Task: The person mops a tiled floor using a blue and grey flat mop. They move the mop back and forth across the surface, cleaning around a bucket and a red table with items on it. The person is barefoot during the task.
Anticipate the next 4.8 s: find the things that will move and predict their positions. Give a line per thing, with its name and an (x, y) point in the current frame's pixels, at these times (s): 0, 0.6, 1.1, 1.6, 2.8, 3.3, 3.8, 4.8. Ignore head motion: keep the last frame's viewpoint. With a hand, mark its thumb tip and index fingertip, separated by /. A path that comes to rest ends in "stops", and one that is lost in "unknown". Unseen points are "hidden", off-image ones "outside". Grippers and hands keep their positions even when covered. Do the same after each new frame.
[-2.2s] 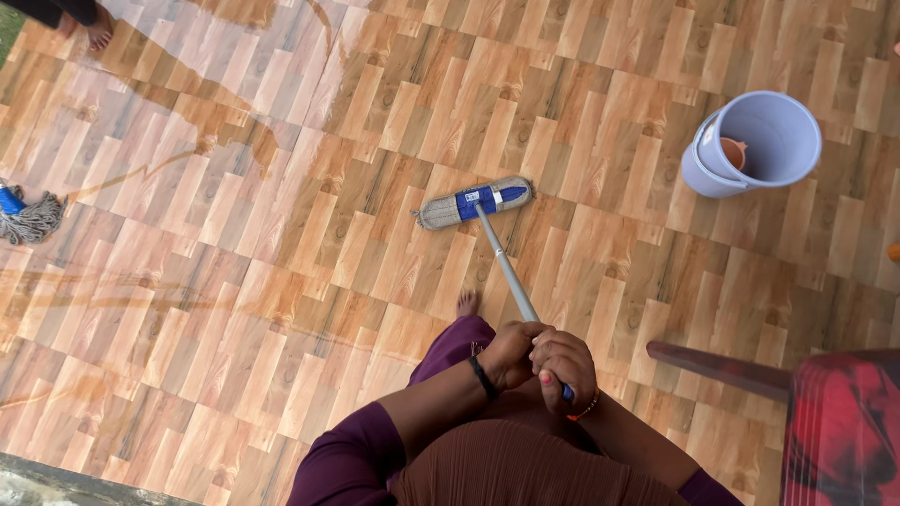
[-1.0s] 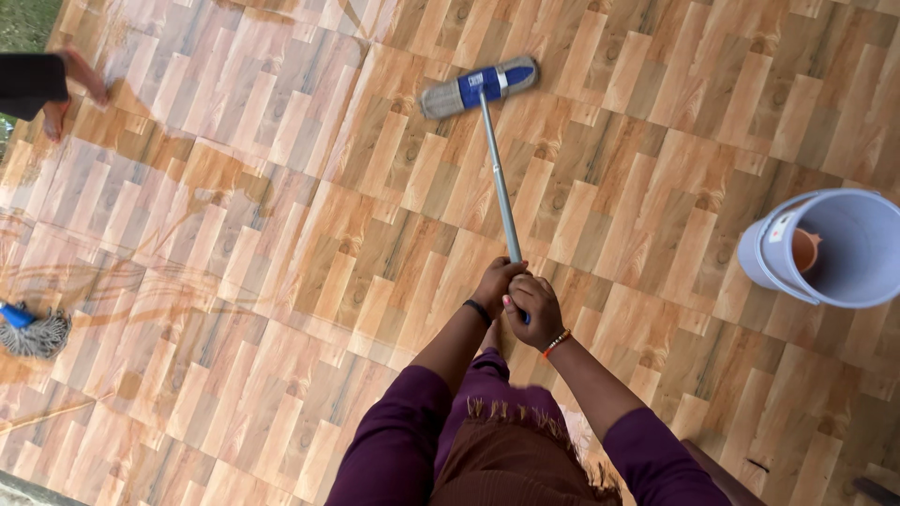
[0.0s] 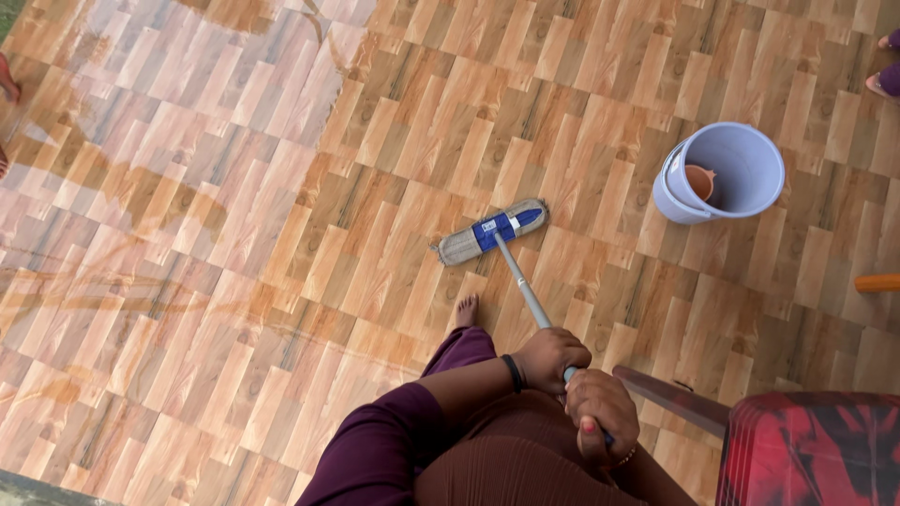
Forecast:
blue and grey flat mop: (495, 235) (495, 93) (495, 13) (492, 127) (493, 226) (482, 77) (478, 107) (441, 281)
left hand: (578, 386)/(577, 368) (583, 247)/(579, 236) (536, 53)/(513, 11) (535, 270)/(533, 275) (567, 392)/(547, 374) (547, 211)/(544, 204) (483, 305)/(484, 287) (456, 500)/(440, 481)
right hand: (583, 414)/(583, 423) (585, 217)/(587, 232) (543, 150)/(544, 167) (538, 293)/(532, 302) (564, 430)/(562, 441) (542, 194)/(537, 200) (460, 323)/(459, 322) outside

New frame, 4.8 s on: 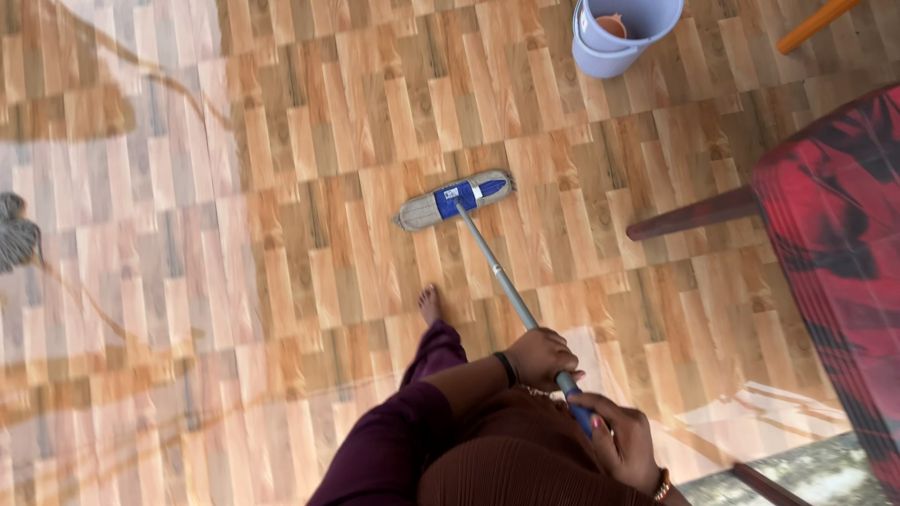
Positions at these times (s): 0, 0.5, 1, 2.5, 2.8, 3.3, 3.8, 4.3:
blue and grey flat mop: (457, 202) (402, 65) (400, 122) (396, 140) (383, 92) (345, 241) (271, 412) (299, 280)
left hand: (580, 379)/(557, 375) (431, 270)/(440, 262) (459, 304)/(458, 294) (454, 319)/(454, 314) (400, 276)/(405, 273) (379, 436)/(381, 427) outside (296, 495)/(289, 481)
right hand: (595, 415)/(577, 399) (424, 301)/(427, 278) (452, 334)/(449, 313) (442, 338)/(446, 325) (390, 306)/(388, 302) (357, 486)/(357, 477) outside outside

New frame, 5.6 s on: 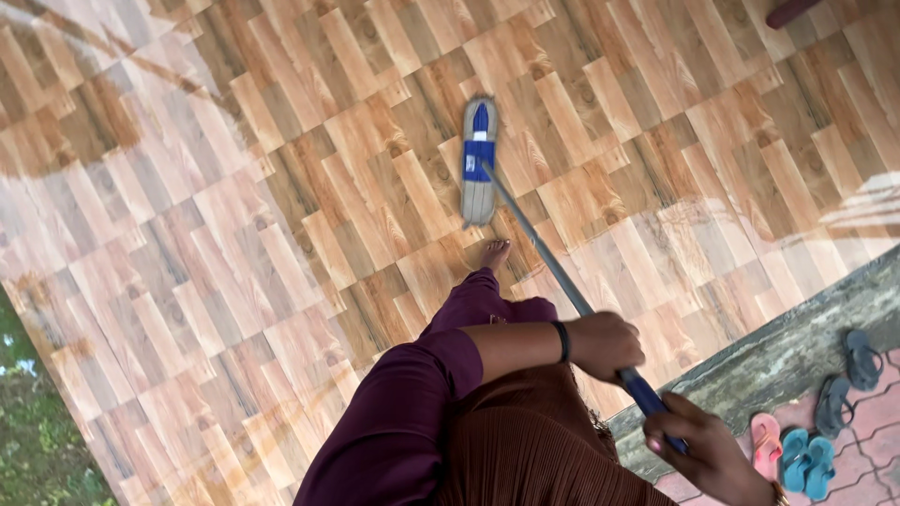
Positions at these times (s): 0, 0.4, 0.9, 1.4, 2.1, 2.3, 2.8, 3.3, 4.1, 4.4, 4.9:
blue and grey flat mop: (481, 163) (427, 89) outside outside (557, 104) (537, 102) (390, 17) outside outside outside outside
left hand: (628, 385)/(611, 364) (571, 296)/(555, 286) (465, 145)/(471, 128) (582, 157)/(587, 141) (827, 171)/(799, 164) (827, 152)/(806, 147) (639, 67)/(631, 66) (505, 20)/(501, 12) outside outside outside
right hand: (653, 441)/(657, 437) (581, 342)/(580, 335) (471, 162)/(476, 162) (611, 167)/(613, 166) outside/(870, 132) (885, 139)/(854, 115) (671, 44)/(649, 27) (523, 25)/(501, 5) outside outside outside

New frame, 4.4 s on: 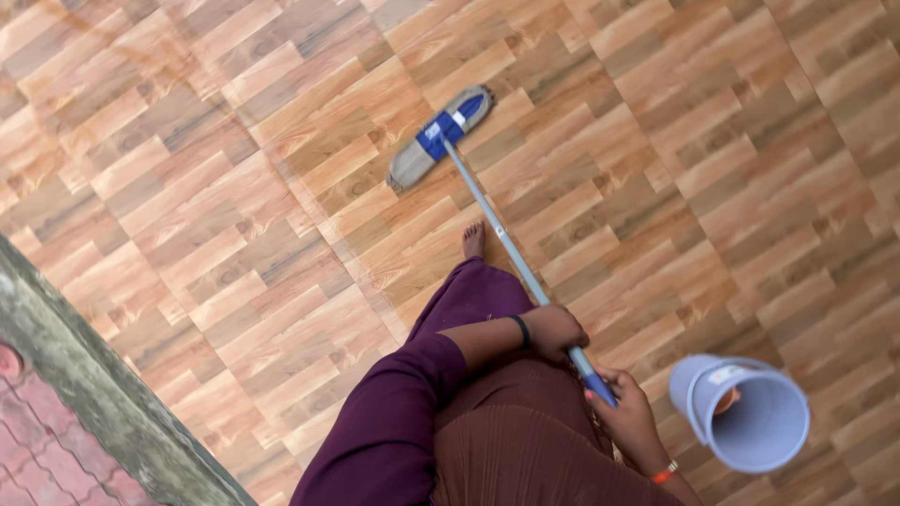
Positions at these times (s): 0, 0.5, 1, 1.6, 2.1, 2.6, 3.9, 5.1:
blue and grey flat mop: (442, 136) outside (462, 42) (586, 146) outside outside outside outside
left hand: (567, 362)/(570, 349) (508, 165)/(511, 152) (629, 222)/(628, 213) (813, 347)/(812, 334) (612, 116)/(612, 89) (676, 113)/(678, 90) (768, 103)/(774, 95) outside
right hand: (589, 392)/(597, 373) (508, 176)/(517, 170) (651, 244)/(645, 235) (835, 347)/(820, 328) (622, 125)/(627, 122) (701, 122)/(685, 95) (804, 102)/(791, 95) outside

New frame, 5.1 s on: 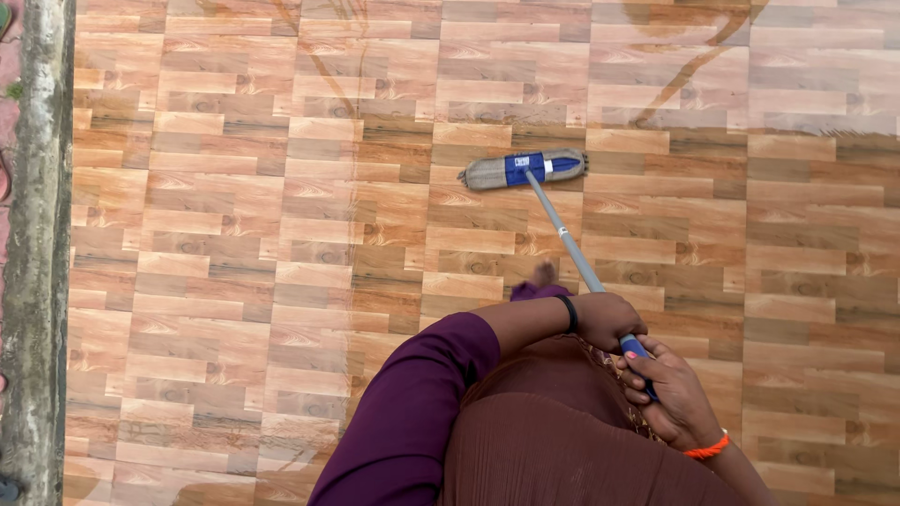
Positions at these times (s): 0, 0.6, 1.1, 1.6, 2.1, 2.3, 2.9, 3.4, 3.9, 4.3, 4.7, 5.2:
blue and grey flat mop: (526, 170) outside outside outside outside outside outside outside outside outside outside outside
left hand: (624, 350)/(628, 341) (604, 138)/(615, 127) (614, 101)/(620, 95) (680, 67)/(677, 58) outside outside outside outside outside outside outside outside
right hand: (632, 355)/(631, 341) (604, 126)/(607, 117) (612, 98)/(616, 87) (704, 26)/(693, 30) outside outside outside outside outside outside outside outside

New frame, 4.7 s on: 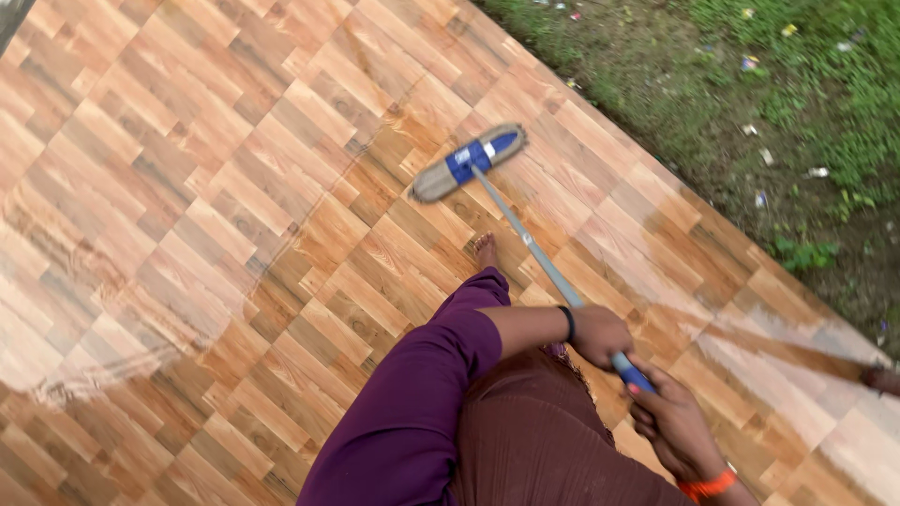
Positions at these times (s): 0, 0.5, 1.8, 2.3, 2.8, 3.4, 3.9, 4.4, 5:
blue and grey flat mop: (471, 164) (405, 7) outside outside outside outside outside outside outside
left hand: (618, 374)/(612, 361) (510, 199)/(514, 195) (507, 41)/(507, 34) outside outside outside outside outside outside
right hand: (632, 388)/(627, 358) (511, 209)/(517, 182) (511, 34)/(507, 21) outside outside outside outside outside outside

